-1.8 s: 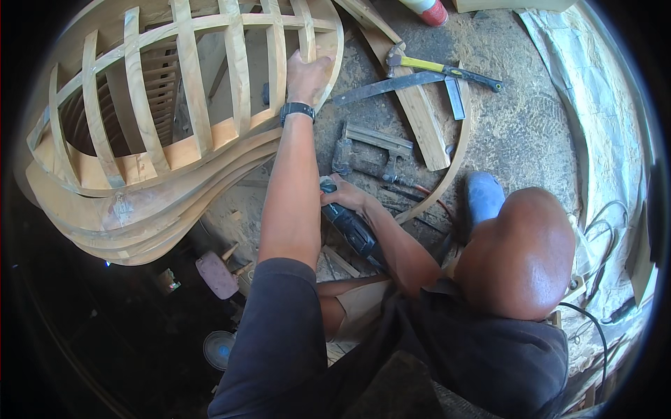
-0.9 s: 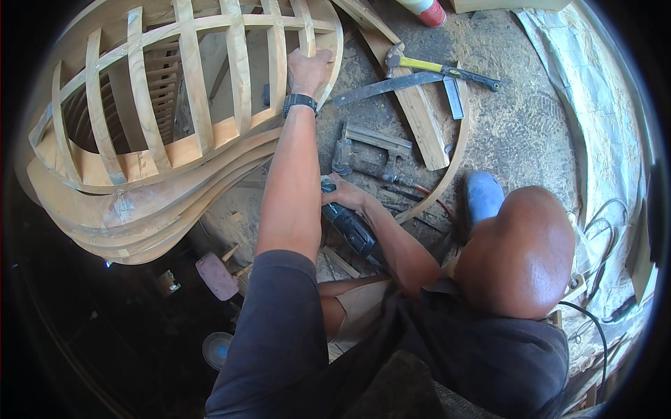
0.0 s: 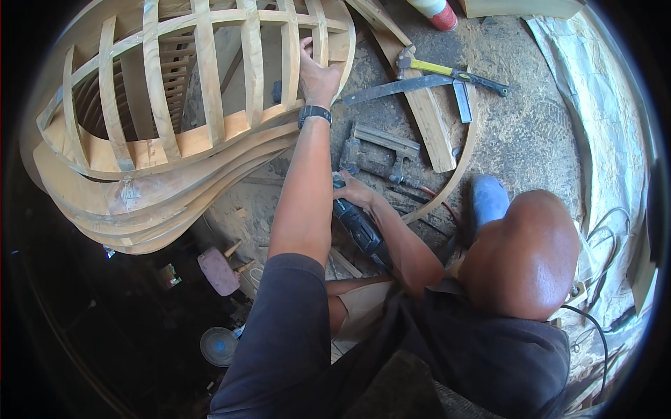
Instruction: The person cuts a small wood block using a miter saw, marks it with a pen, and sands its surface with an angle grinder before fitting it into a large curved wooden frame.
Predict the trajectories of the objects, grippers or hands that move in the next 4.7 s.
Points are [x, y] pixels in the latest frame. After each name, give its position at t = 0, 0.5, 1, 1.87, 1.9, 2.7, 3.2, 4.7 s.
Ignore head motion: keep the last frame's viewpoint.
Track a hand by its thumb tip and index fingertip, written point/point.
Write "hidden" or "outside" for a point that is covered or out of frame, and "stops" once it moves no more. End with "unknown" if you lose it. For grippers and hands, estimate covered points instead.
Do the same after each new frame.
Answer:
small wood block: [338, 48] hidden hidden [231, 208] [233, 208] [249, 215] [253, 213] [262, 210]
angle grinder with sanding disc: [355, 220] [355, 217] [351, 209] [339, 205] [337, 206] [316, 215] [318, 214] [326, 209]
left hand: [336, 63]/[313, 39] [344, 56]/[344, 46] [360, 67]/[358, 60] [228, 211]/[226, 196] [229, 211]/[228, 198] [247, 219]/[245, 207] [253, 216]/[249, 205] [263, 212]/[258, 203]
right hand: [323, 197]/[333, 182] [328, 197]/[337, 177] [328, 191]/[338, 172] [321, 194]/[324, 176] [318, 194]/[322, 177] [299, 186]/[299, 187] [301, 185]/[301, 185] [309, 178]/[312, 182]

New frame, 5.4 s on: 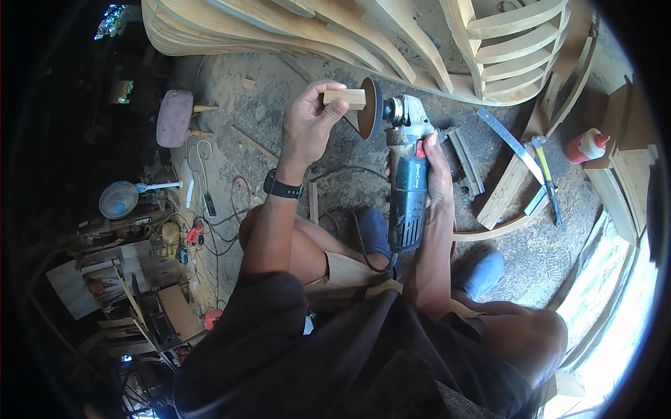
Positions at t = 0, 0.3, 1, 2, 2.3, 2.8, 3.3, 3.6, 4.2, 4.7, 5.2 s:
small wood block: [345, 98] [351, 106] [353, 110] [351, 108] [351, 107] [348, 107] [352, 115] [353, 115] [353, 116] [353, 115] [289, 93]
left hand: [347, 101]/[344, 89] [354, 108]/[349, 95] [357, 113]/[353, 98] [354, 109]/[349, 96] [355, 111]/[351, 96] [351, 111]/[347, 97] [355, 117]/[349, 101] [356, 119]/[350, 102] [357, 120]/[351, 103] [358, 121]/[352, 103] [268, 102]/[280, 79]
right hand: [437, 132]/[399, 139] [437, 133]/[400, 140] [433, 134]/[414, 135] [434, 135]/[414, 135] [439, 134]/[401, 139] [436, 134]/[398, 140] [431, 135]/[413, 136] stops

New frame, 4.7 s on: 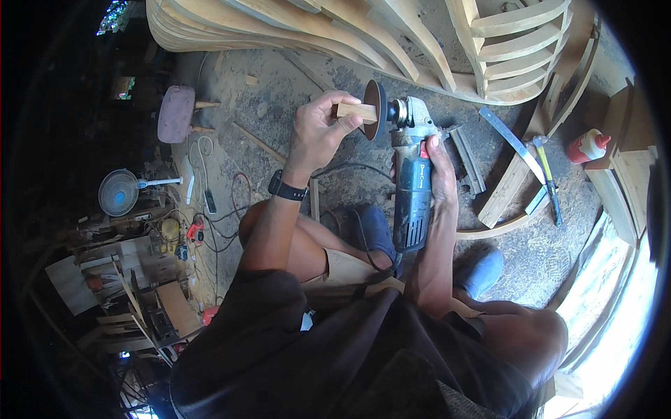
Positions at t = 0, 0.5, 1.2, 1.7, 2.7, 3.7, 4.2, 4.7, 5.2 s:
small wood block: [356, 112] [293, 88] [290, 88] [287, 95] [354, 82] [517, 95] [525, 88] [527, 94] [523, 87]
angle grinder with sanding disc: [412, 169] [411, 167] [401, 164] [392, 143] [395, 158] stops
left hand: [361, 117]/[355, 100] [272, 97]/[284, 74] [301, 93]/[276, 70] [297, 96]/[275, 85] [356, 82]/[350, 64] [524, 100]/[515, 85] [524, 97]/[525, 73] [527, 97]/[513, 80] [528, 91]/[513, 80]
right hand: [434, 133]/[416, 134] [435, 134]/[414, 129] [407, 144]/[391, 147] [399, 122]/[382, 134] [411, 134]/[413, 139] [530, 113]/[526, 91] [526, 98]/[529, 88] [516, 95]/[523, 87] [517, 92]/[514, 87]

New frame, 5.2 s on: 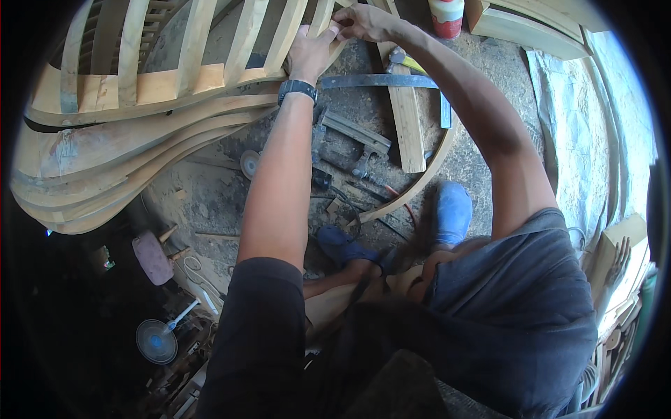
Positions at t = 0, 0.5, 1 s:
right hand: [341, 34]/[336, 34] [334, 38]/[326, 27] [335, 42]/[325, 24]

